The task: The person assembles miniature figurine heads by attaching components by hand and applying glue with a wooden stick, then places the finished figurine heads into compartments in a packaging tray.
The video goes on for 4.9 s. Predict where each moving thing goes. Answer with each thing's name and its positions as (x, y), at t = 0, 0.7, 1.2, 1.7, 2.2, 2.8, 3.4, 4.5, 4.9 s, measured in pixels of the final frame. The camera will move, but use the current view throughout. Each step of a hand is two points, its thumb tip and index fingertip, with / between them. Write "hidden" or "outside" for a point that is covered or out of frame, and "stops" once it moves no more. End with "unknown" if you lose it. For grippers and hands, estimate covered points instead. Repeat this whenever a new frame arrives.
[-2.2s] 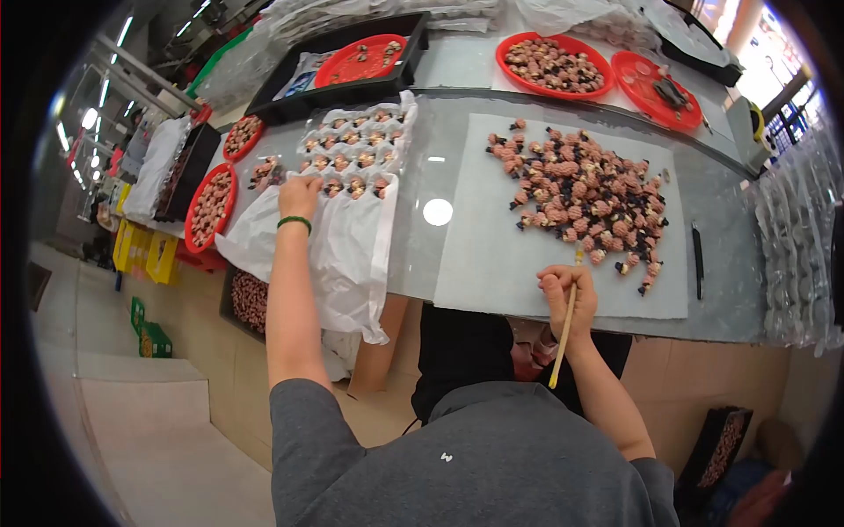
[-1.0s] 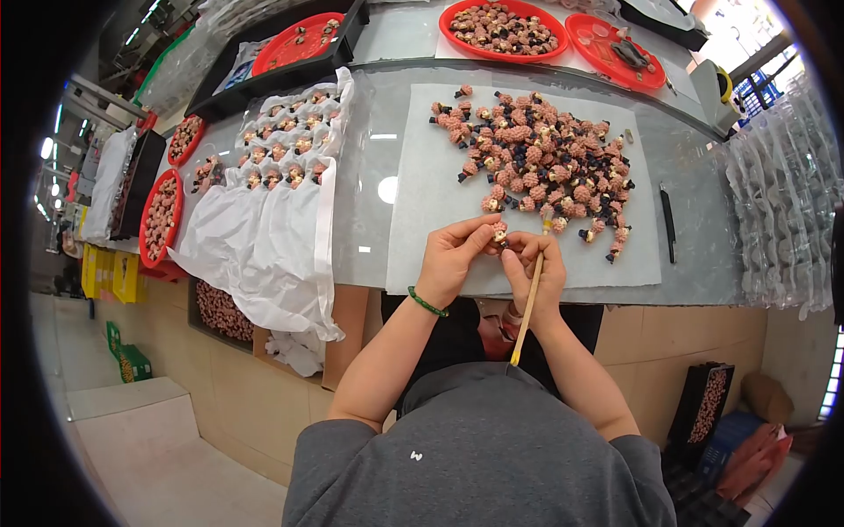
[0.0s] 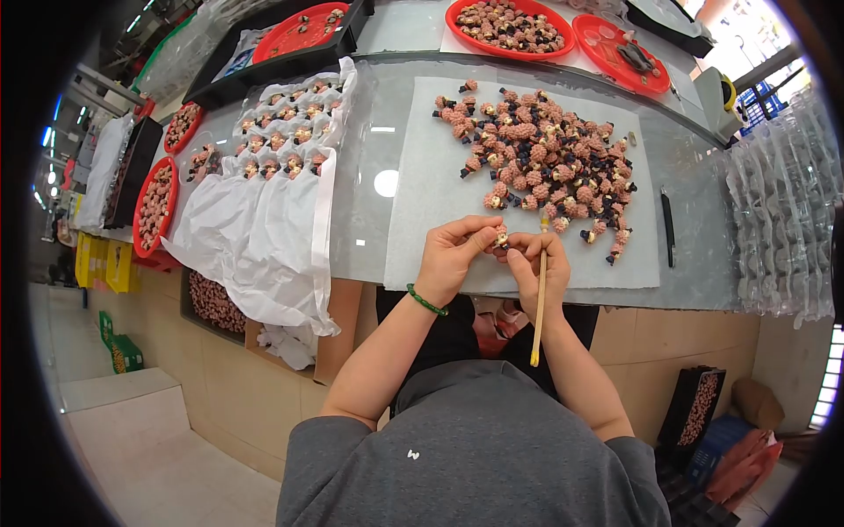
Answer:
wooden brush with yellow tip: (541, 290) (538, 288) (535, 294) (535, 290) (535, 292) (528, 294) (501, 237) (538, 288) (528, 292)
pink and black miniature figurine: (501, 240) (502, 240) (501, 238) (491, 231) (485, 228) (497, 235) (458, 226) hidden hidden
pink and black miniature figurine: (496, 198) (496, 198) (496, 198) (496, 198) (496, 198) (496, 198) (492, 202) (496, 241) (495, 238)
left hand: (488, 231)/(498, 220) (489, 233)/(499, 220) (488, 230)/(500, 213) (477, 222)/(491, 208) (471, 217)/(490, 206) (487, 236)/(496, 214) (446, 210)/(461, 195) (485, 232)/(491, 221) (485, 230)/(489, 218)
right hand: (512, 252)/(528, 253) (510, 253)/(532, 252) (509, 252)/(533, 250) (512, 252)/(524, 251) (512, 253)/(524, 253) (504, 256)/(528, 253) (505, 213)/(505, 210) (505, 251)/(524, 252) (501, 255)/(526, 254)

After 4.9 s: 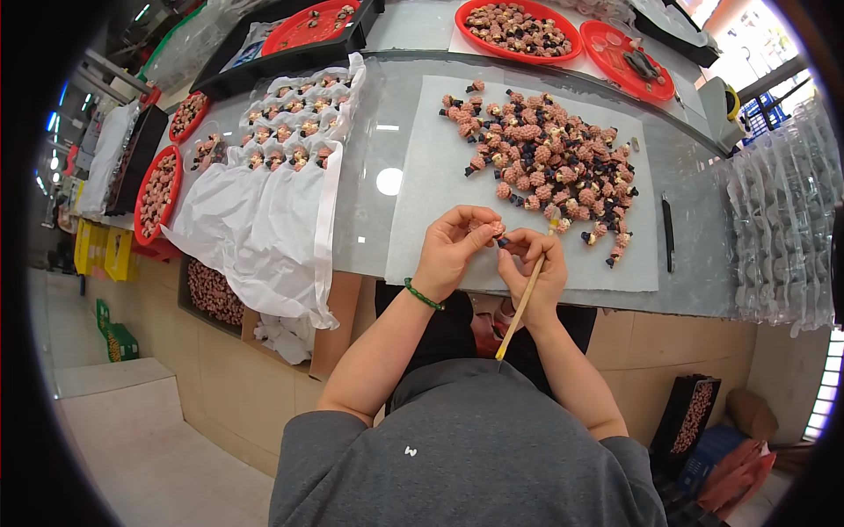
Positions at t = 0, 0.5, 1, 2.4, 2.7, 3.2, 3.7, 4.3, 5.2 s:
wooden brush with yellow tip: (529, 290) (527, 292) (539, 289) (538, 288) (536, 290) (531, 288) (537, 286) (529, 288) (514, 237)
pink and black miniature figurine: (506, 194) (506, 194) (506, 194) (506, 194) (506, 194) (502, 199) (503, 232) (502, 232) hidden
pink and black miniature figurine: hidden hidden hidden hidden (531, 202) (531, 202) (531, 202) (531, 202) (503, 197)
left hand: (488, 227)/(493, 215) (483, 226)/(489, 207) (489, 237)/(494, 207) (239, 164)/(239, 162) (336, 124)/(330, 111) (495, 198)/(497, 182) (489, 224)/(500, 214) (487, 225)/(497, 216) (466, 207)/(474, 196)
right hand: (502, 253)/(528, 252) (504, 254)/(527, 254) (512, 247)/(531, 248) (514, 247)/(522, 248) (509, 252)/(521, 252) (508, 249)/(520, 248) (511, 247)/(525, 245) (505, 251)/(530, 248) (508, 210)/(517, 212)

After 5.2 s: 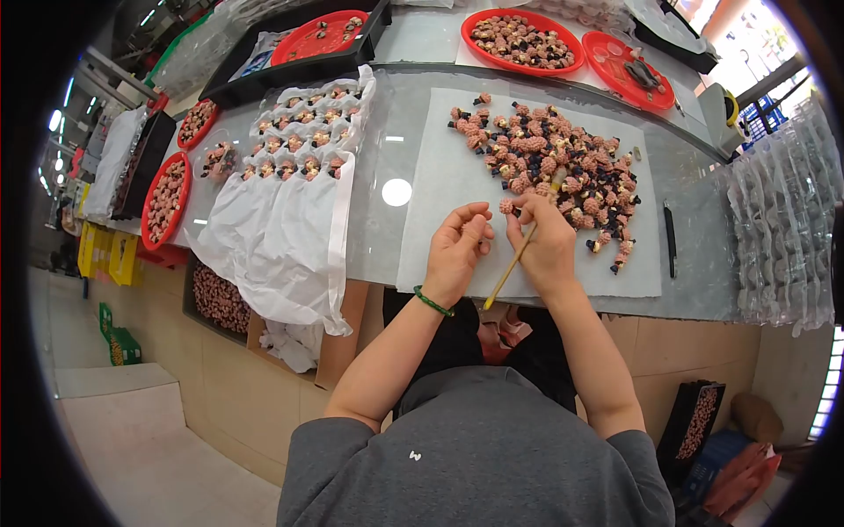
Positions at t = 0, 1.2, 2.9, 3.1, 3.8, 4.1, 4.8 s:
wooden brush with yellow tip: (522, 245) (545, 291) (547, 290) (545, 290) (579, 82) (568, 74) (564, 239)
pink and black miniature figurine: (510, 207) (506, 243) (509, 246) (509, 243) (556, 56) hidden hidden
left hand: (476, 217)/(483, 206) (494, 232)/(503, 225) (499, 238)/(505, 232) (499, 237)/(506, 230) (500, 240)/(507, 235) (498, 238)/(506, 233) (498, 234)/(507, 221)
right hand: (516, 220)/(525, 221) (518, 254)/(536, 255) (515, 255)/(538, 253) (515, 254)/(540, 253) (559, 62)/(580, 64) (550, 55)/(567, 61) (541, 198)/(562, 203)

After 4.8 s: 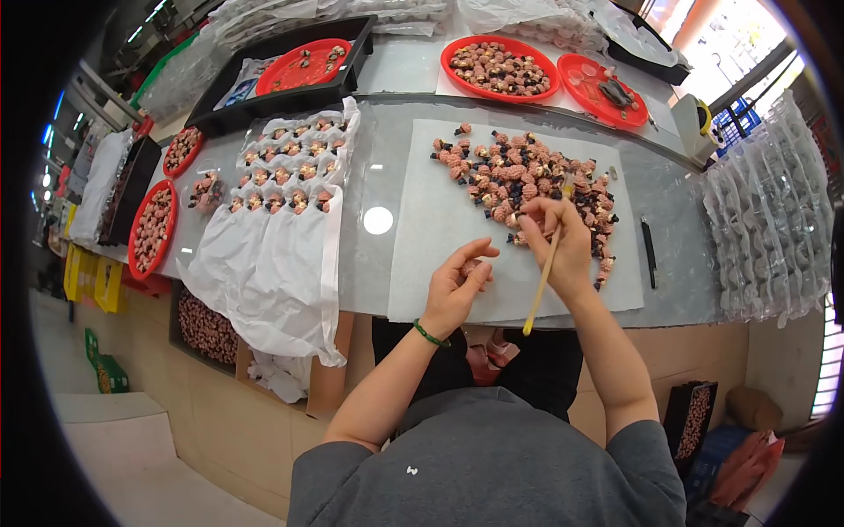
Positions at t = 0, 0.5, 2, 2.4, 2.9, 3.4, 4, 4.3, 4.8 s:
wooden brush with yellow tip: (547, 263) (533, 309) (527, 317) (529, 320) (574, 313) (553, 323) (572, 313) (538, 319) (641, 265)
pink and black miniature figurine: (518, 238) (497, 266) (493, 268) (495, 265) (493, 266) (491, 267) (492, 267) (496, 269) (487, 268)
right hand: (524, 226)/(544, 230) (506, 279)/(526, 278) (505, 283)/(530, 278) (508, 280)/(526, 281) (544, 271)/(538, 257) (513, 289)/(512, 291) (542, 278)/(532, 272) (520, 274)/(520, 261) (646, 234)/(644, 220)

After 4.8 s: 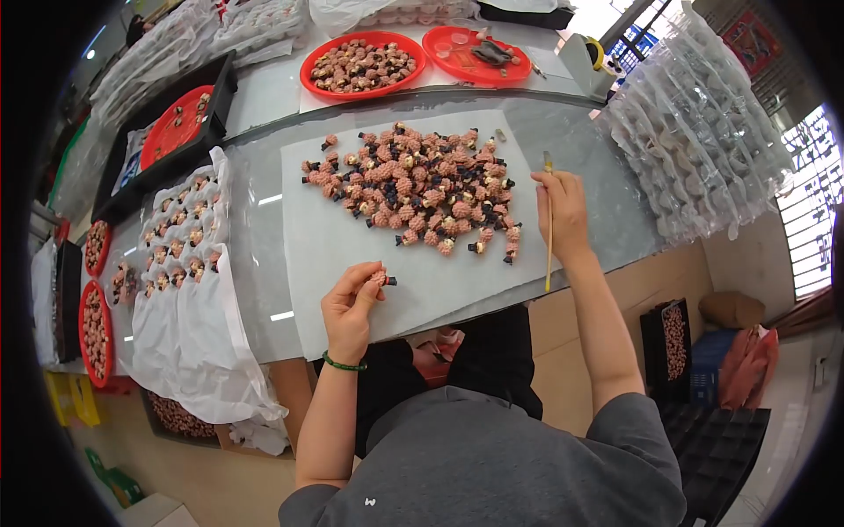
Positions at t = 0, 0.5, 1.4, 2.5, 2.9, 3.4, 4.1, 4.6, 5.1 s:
wooden brush with yellow tip: (550, 224) (527, 219) stops
small gray scraper piece: (500, 134) (500, 134) (409, 265) (397, 256) (379, 267) (380, 270) (482, 187) (512, 146) (508, 150)
right hand: (545, 191)/(538, 178) (523, 141)/(518, 122) (418, 258)/(410, 240) (396, 262)/(390, 255) (397, 260)/(391, 253) (394, 266)/(389, 259) (484, 198)/(483, 185) (523, 146)/(517, 134) (389, 289)/(383, 269)

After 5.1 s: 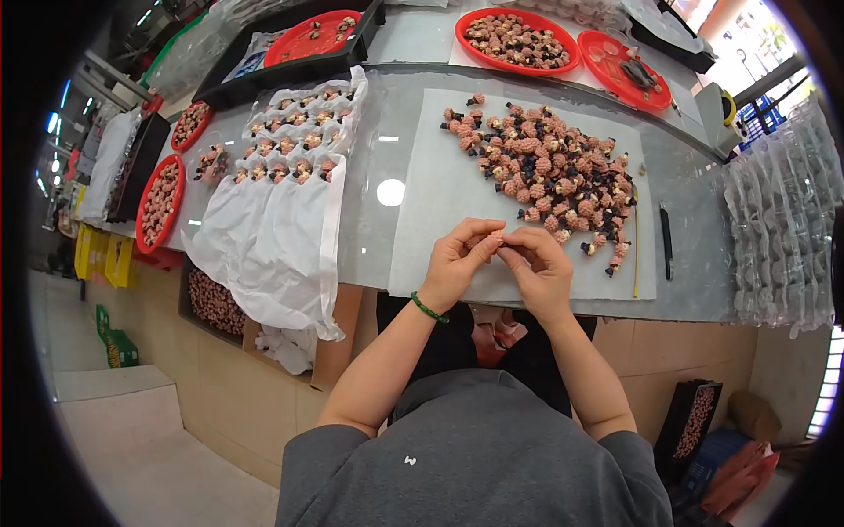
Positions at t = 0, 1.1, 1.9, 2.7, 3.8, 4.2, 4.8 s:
pink and black miniature figurine: hidden (511, 253) (310, 201) (322, 199) stops
pink and black miniature figurine: (500, 240) (510, 238) (301, 209) hidden (509, 237) (501, 244) (504, 249)
left hand: (488, 238)/(498, 220) (498, 246)/(507, 224) (332, 206)/(319, 182) (323, 207)/(324, 198) (506, 245)/(513, 227) (492, 239)/(500, 223) (493, 244)/(499, 232)
right hand: (505, 255)/(507, 233) (523, 250)/(524, 241) (530, 240)/(513, 242) (525, 245)/(513, 246) (524, 245)/(523, 234) (511, 258)/(512, 241) (508, 265)/(522, 241)

